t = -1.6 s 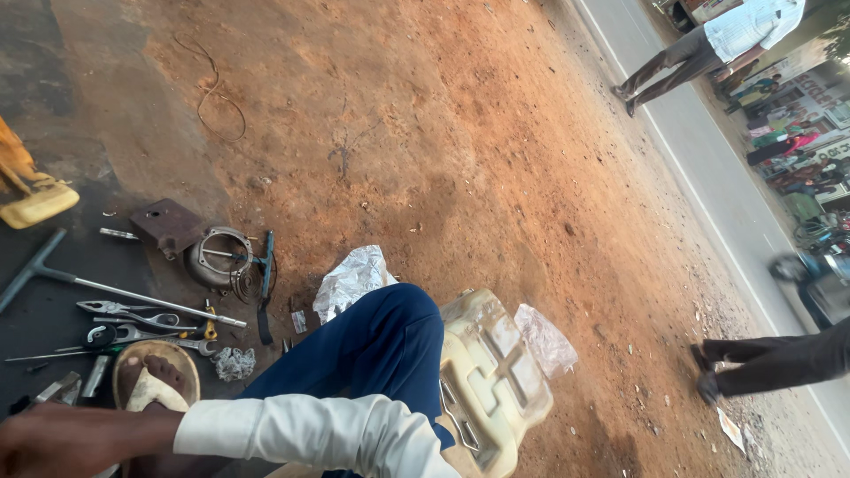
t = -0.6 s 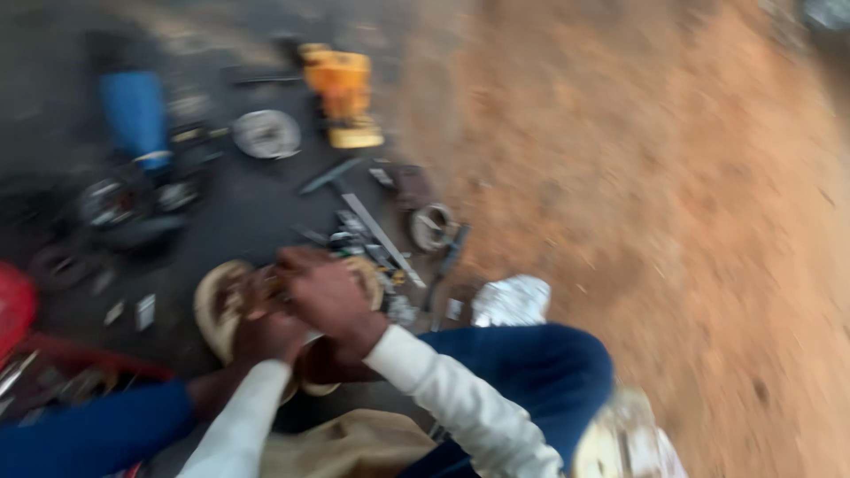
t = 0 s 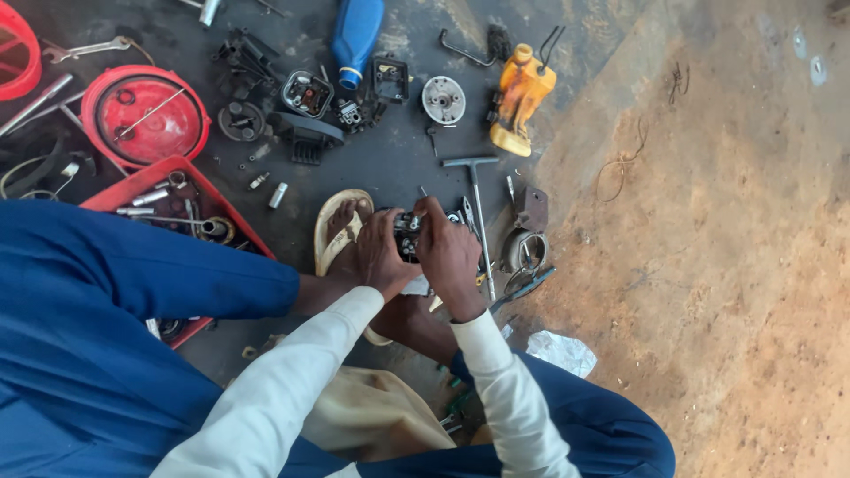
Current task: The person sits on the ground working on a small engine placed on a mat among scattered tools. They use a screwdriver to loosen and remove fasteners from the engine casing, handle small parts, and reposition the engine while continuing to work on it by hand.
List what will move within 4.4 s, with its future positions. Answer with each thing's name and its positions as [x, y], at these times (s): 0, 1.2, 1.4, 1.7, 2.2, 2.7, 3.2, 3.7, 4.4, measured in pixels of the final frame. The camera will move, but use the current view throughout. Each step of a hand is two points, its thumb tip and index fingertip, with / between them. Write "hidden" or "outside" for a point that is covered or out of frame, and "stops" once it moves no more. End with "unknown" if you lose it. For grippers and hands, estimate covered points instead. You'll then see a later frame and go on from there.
small metal engine block: [413, 250] [400, 240] [403, 264] [406, 260] [398, 269] [411, 265] [412, 254] stops
yellow T-handle screwdriver: hidden hidden [391, 253] [379, 249] [387, 239] [403, 232] [453, 236] [473, 247] [457, 256]
left hand: [436, 259]/[401, 204] [412, 250]/[397, 210] [412, 250]/[396, 206] [412, 257]/[395, 214] [411, 264]/[393, 222] [422, 257]/[404, 217] [430, 258]/[397, 219] [435, 258]/[397, 218] [437, 257]/[400, 217]
right hand: [425, 215]/[420, 208] [391, 254]/[407, 231] [380, 259]/[382, 238] [375, 271]/[369, 268] [382, 247]/[375, 234] [391, 239]/[395, 220] [456, 258]/[452, 227] [470, 256]/[475, 234] [471, 265]/[457, 237]

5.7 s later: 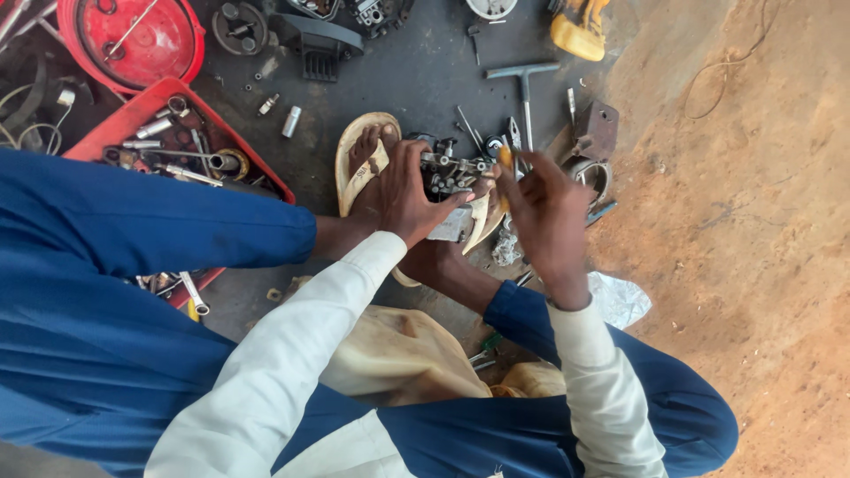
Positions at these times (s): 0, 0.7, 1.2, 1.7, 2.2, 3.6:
small metal engine block: [449, 190] [449, 183] [427, 179] [417, 180] [416, 173] [409, 174]
yellow T-handle screwdriver: [505, 175] [505, 176] [478, 187] [467, 181] [471, 180] [461, 150]
left hand: [470, 197]/[429, 147] [468, 196]/[428, 143] [448, 188]/[408, 146] [435, 190]/[398, 142] [435, 190]/[396, 140] [432, 178]/[404, 133]
right hand: [491, 181]/[504, 162] [495, 187]/[506, 157] [472, 192]/[483, 157] [459, 187]/[476, 163] [462, 182]/[479, 145] [449, 168]/[464, 147]

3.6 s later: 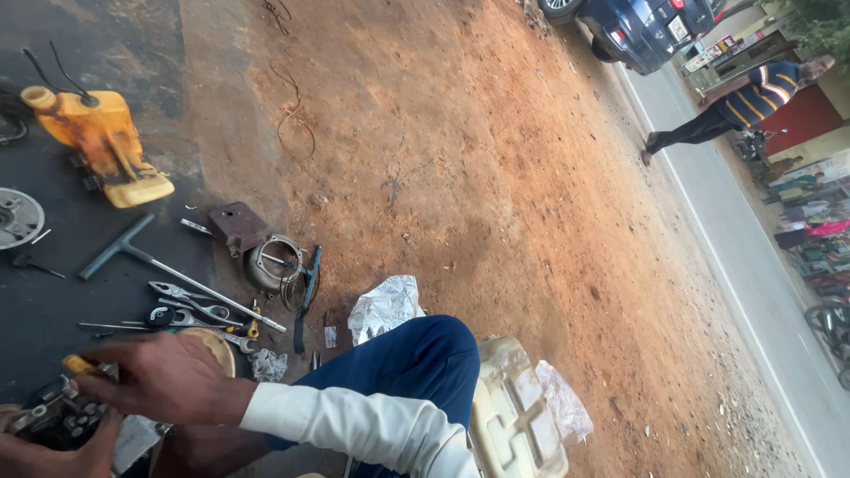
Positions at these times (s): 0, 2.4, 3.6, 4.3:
small metal engine block: [82, 425] hidden [104, 410] [119, 395]
yellow T-handle screwdriver: [88, 369] [85, 401] [106, 392] [134, 372]
right hand: [87, 396]/[95, 361] [78, 411]/[68, 381] [96, 406]/[78, 373] [120, 379]/[106, 347]

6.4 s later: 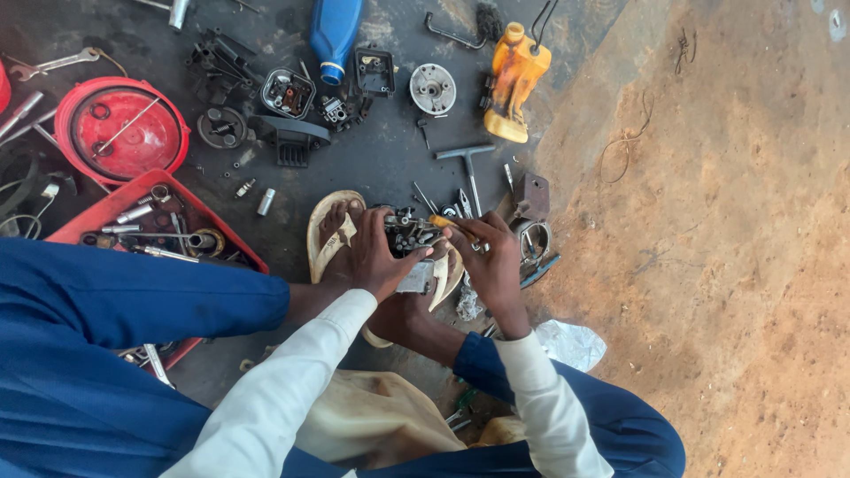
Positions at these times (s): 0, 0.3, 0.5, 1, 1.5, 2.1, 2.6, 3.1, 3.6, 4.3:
yellow T-handle screwdriver: [449, 226] [441, 237] [453, 235] [446, 237] [441, 233] [437, 224] [456, 211] [453, 237] [441, 253] [455, 253]
left hand: [429, 252]/[391, 211] [429, 251]/[391, 210] [429, 252]/[390, 209] [430, 252]/[391, 211] [430, 252]/[393, 212] [432, 253]/[391, 213] [431, 252]/[391, 215] [412, 240]/[394, 215] [376, 234]/[389, 212] [382, 236]/[388, 212]
right hand: [446, 236]/[456, 210] [440, 243]/[440, 215] [449, 236]/[457, 199] [431, 253]/[446, 219] [424, 223]/[432, 227] [424, 228]/[415, 219] [441, 207]/[446, 202] [431, 235]/[445, 207] [434, 254]/[436, 228] [445, 254]/[451, 230]

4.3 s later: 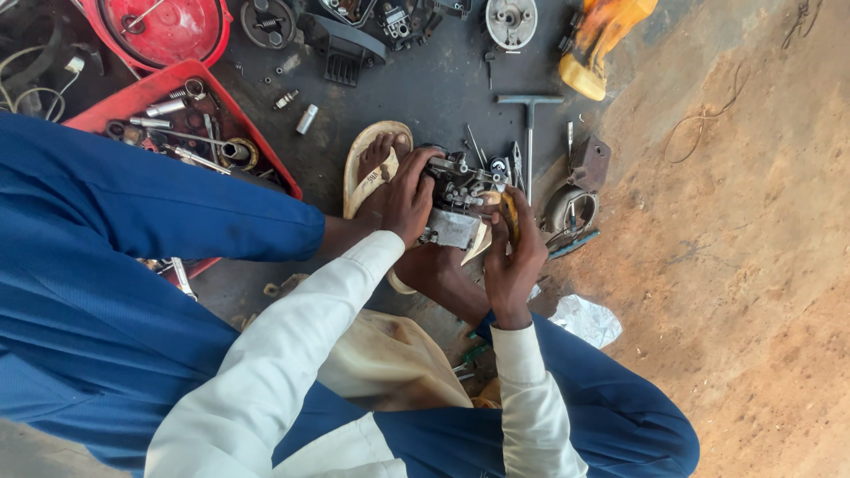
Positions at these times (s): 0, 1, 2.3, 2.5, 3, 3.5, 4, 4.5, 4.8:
yellow T-handle screwdriver: [510, 215] [515, 215] [481, 216] [465, 224] [482, 203] [467, 222] [466, 213] [476, 225] [469, 224]
right hand: [499, 215]/[511, 190] [504, 211]/[515, 188] [479, 218]/[487, 192] [465, 224]/[464, 203] [476, 214]/[487, 189] [468, 221]/[477, 189] [466, 221]/[471, 199] [470, 217]/[478, 187] [459, 231]/[476, 196]

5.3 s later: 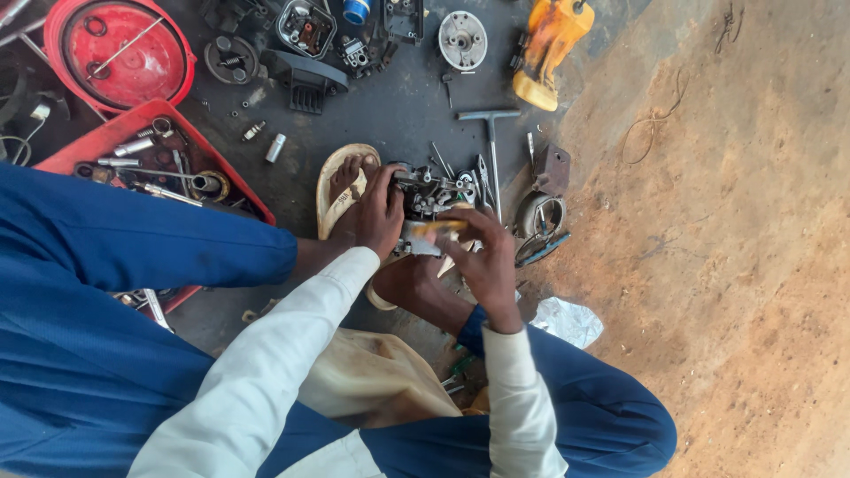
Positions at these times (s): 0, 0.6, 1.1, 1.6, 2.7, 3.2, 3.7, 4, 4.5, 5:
right hand: [428, 237]/[442, 203] [439, 224]/[448, 192] [434, 232]/[436, 203] [438, 223]/[451, 201] [434, 234]/[436, 204] [435, 220]/[441, 202] [439, 222]/[450, 203] [430, 237]/[435, 209] [428, 230]/[439, 200] [434, 226]/[444, 204]

